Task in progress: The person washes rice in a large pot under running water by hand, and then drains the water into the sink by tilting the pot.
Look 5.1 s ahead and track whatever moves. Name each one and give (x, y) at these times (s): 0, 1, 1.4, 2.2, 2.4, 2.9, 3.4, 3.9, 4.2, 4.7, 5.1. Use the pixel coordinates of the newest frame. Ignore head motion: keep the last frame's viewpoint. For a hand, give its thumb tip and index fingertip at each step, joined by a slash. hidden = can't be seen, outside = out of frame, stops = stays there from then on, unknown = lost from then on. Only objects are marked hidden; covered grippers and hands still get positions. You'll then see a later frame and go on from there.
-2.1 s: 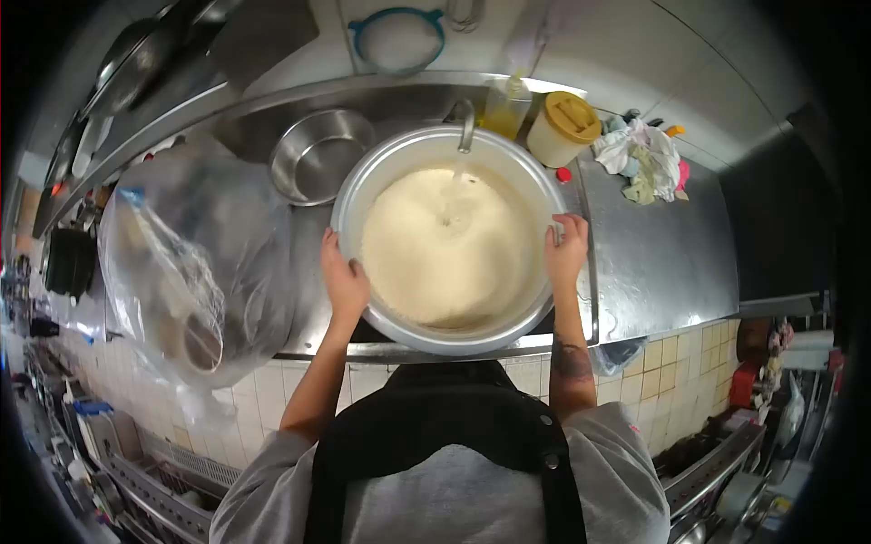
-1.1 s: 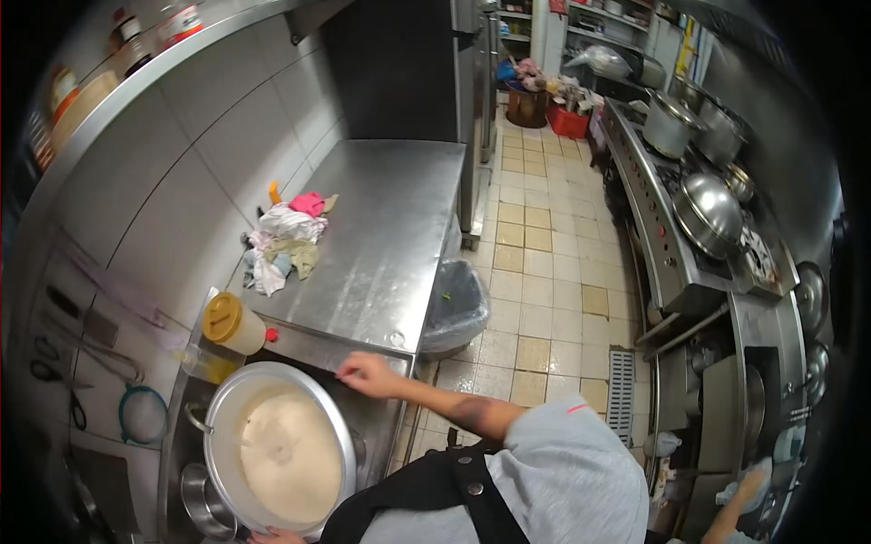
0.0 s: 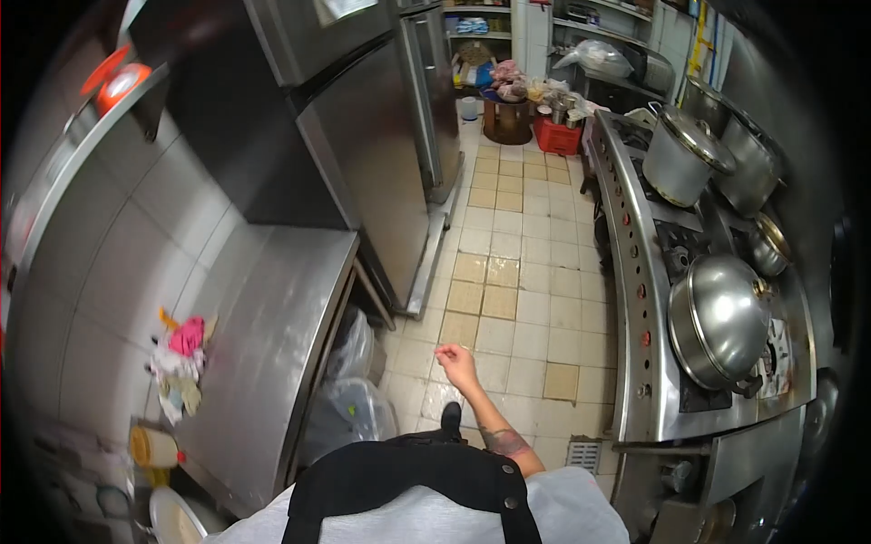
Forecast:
left hand: (319, 482)/(317, 486) (439, 224)/(434, 233) (455, 170)/(451, 177) (467, 130)/(468, 135) (470, 120)/(471, 124) (464, 88)/(466, 90) (496, 98)/(499, 102) (531, 98)/(533, 103) (565, 120)/(568, 123) (556, 132)/(558, 136) (555, 151)/(558, 154)
right hand: (438, 353)/(437, 351) (524, 125)/(522, 125) (547, 168)/(550, 171) (519, 92)/(519, 94) (510, 90)/(510, 91) (517, 88)/(519, 90) (503, 77)/(504, 79) (484, 78)/(483, 80) (477, 88)/(476, 90) (484, 128)/(484, 130) (456, 139)/(457, 140)

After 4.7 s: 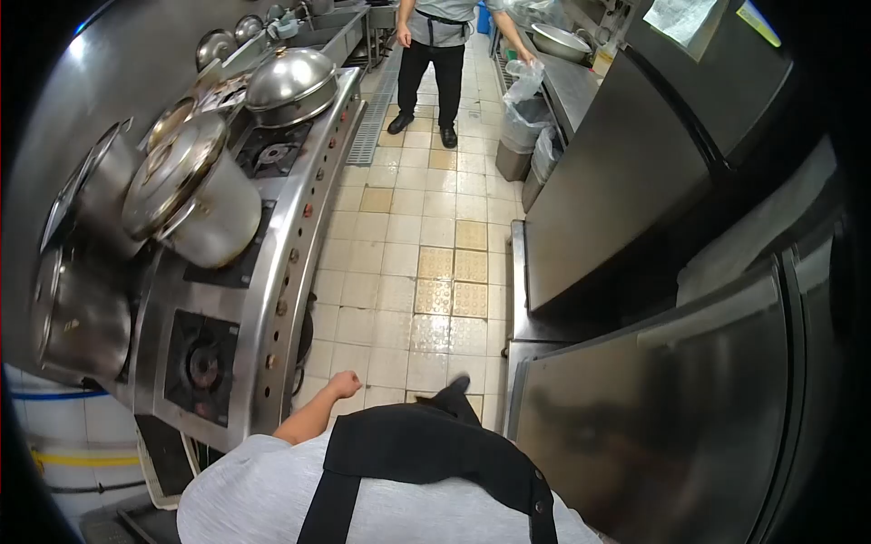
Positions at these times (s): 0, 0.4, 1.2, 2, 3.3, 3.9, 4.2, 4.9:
left hand: (360, 384)/(355, 383) (379, 310)/(372, 313) (402, 170)/(395, 174) (440, 93)/(435, 97) (528, 17)/(528, 18) (546, 21)/(547, 21) stops
right hand: (491, 443)/(490, 444) (542, 350)/(540, 354) (525, 152)/(523, 153) (512, 52)/(511, 53) (552, 27)/(551, 27) stops

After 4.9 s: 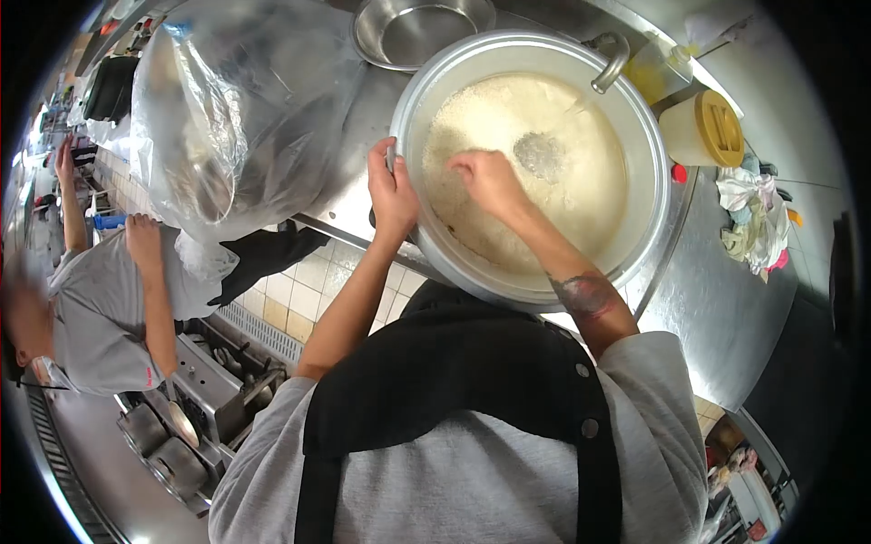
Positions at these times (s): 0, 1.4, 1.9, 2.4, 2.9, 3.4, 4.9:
left hand: (398, 160)/(393, 144) (398, 160)/(393, 143) (399, 159)/(394, 142) (399, 160)/(394, 143) (399, 161)/(394, 144) (420, 178)/(401, 147) (422, 170)/(432, 152)
right hand: (467, 166)/(454, 164) (482, 243)/(478, 251) (479, 244)/(465, 245) (478, 249)/(467, 248) (470, 247)/(464, 244) (688, 355)/(690, 349) (735, 359)/(735, 345)

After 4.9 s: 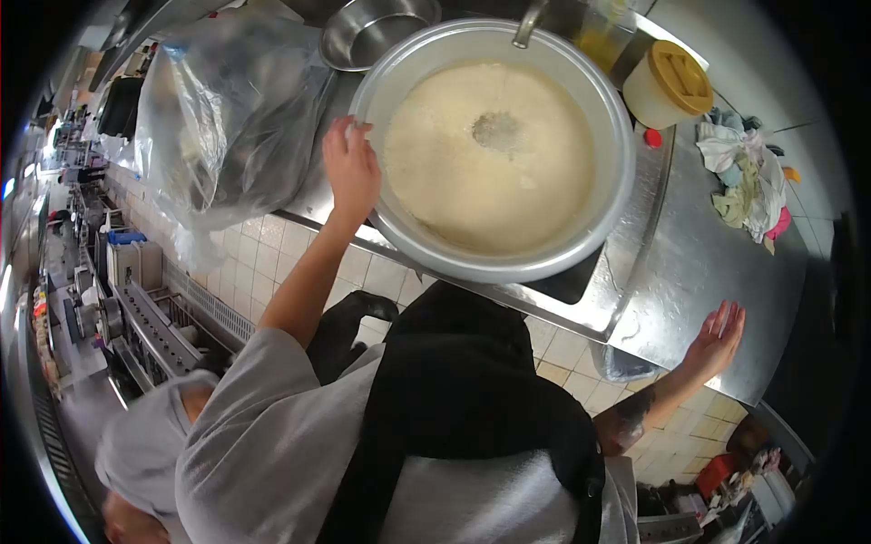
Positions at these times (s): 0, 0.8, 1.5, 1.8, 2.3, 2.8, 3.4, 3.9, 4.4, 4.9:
left hand: (364, 146)/(369, 127) (495, 147)/(498, 161) (531, 197)/(546, 212) (595, 208)/(606, 239) (629, 268)/(606, 256) (471, 140)/(462, 136) (447, 101)/(430, 109) (485, 120)/(488, 127) (442, 143)/(435, 129) (444, 160)/(442, 174)
right hand: (742, 324)/(742, 310) (686, 276)/(684, 269) (619, 226)/(604, 213) (595, 235)/(580, 232) (589, 265)/(582, 258) (581, 253)/(587, 238) (533, 121)/(562, 121) (469, 113)/(489, 122) (526, 148)/(548, 138) (493, 178)/(508, 193)

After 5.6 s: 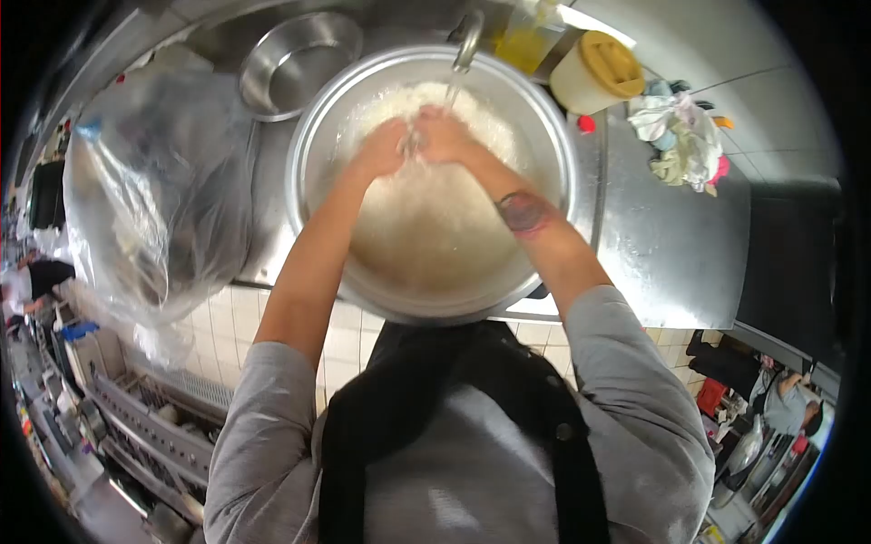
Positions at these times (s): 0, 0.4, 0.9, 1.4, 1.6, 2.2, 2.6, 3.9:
left hand: (405, 147)/(410, 124) (388, 169)/(378, 159) (399, 209)/(398, 204) (422, 150)/(421, 138) (399, 161)/(400, 148) (404, 201)/(399, 210) (419, 191)/(413, 189) (427, 244)/(437, 225)
right hand: (416, 149)/(417, 126) (470, 150)/(476, 137) (447, 216)/(450, 224) (424, 168)/(425, 153) (457, 147)/(460, 140) (463, 200)/(465, 204) (423, 221)/(417, 213) (446, 217)/(449, 219)

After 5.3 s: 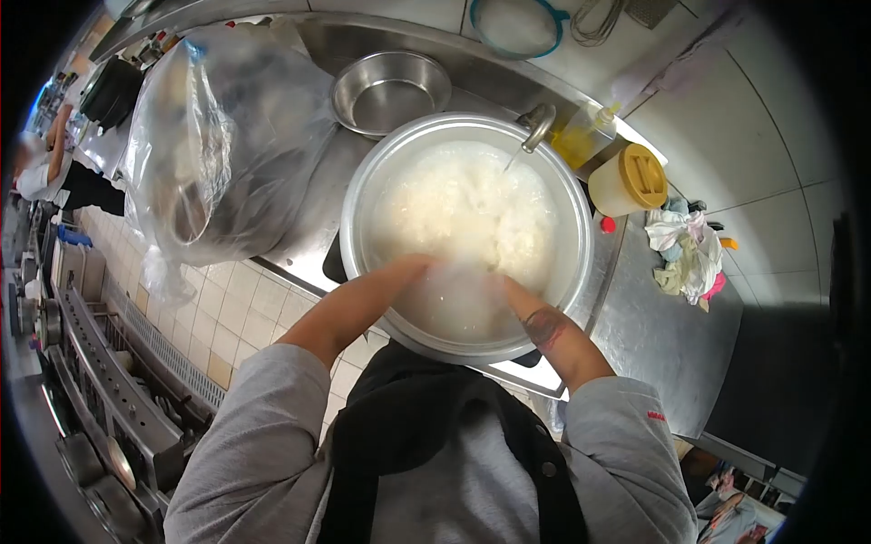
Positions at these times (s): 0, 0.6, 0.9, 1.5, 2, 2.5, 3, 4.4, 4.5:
left hand: (448, 269)/(441, 273) (429, 224)/(427, 217) (411, 250)/(409, 243) (458, 276)/(459, 271) (457, 211)/(454, 196) (429, 266)/(422, 264) (464, 267)/(460, 266) (453, 276)/(447, 280) (449, 267)/(443, 266)
right hand: (463, 293)/(463, 291) (470, 227)/(474, 220) (511, 229)/(515, 224) (471, 291)/(472, 290) (473, 206)/(476, 200) (511, 265)/(516, 262) (460, 309)/(461, 305) (460, 293)/(464, 290) (465, 293)/(471, 293)

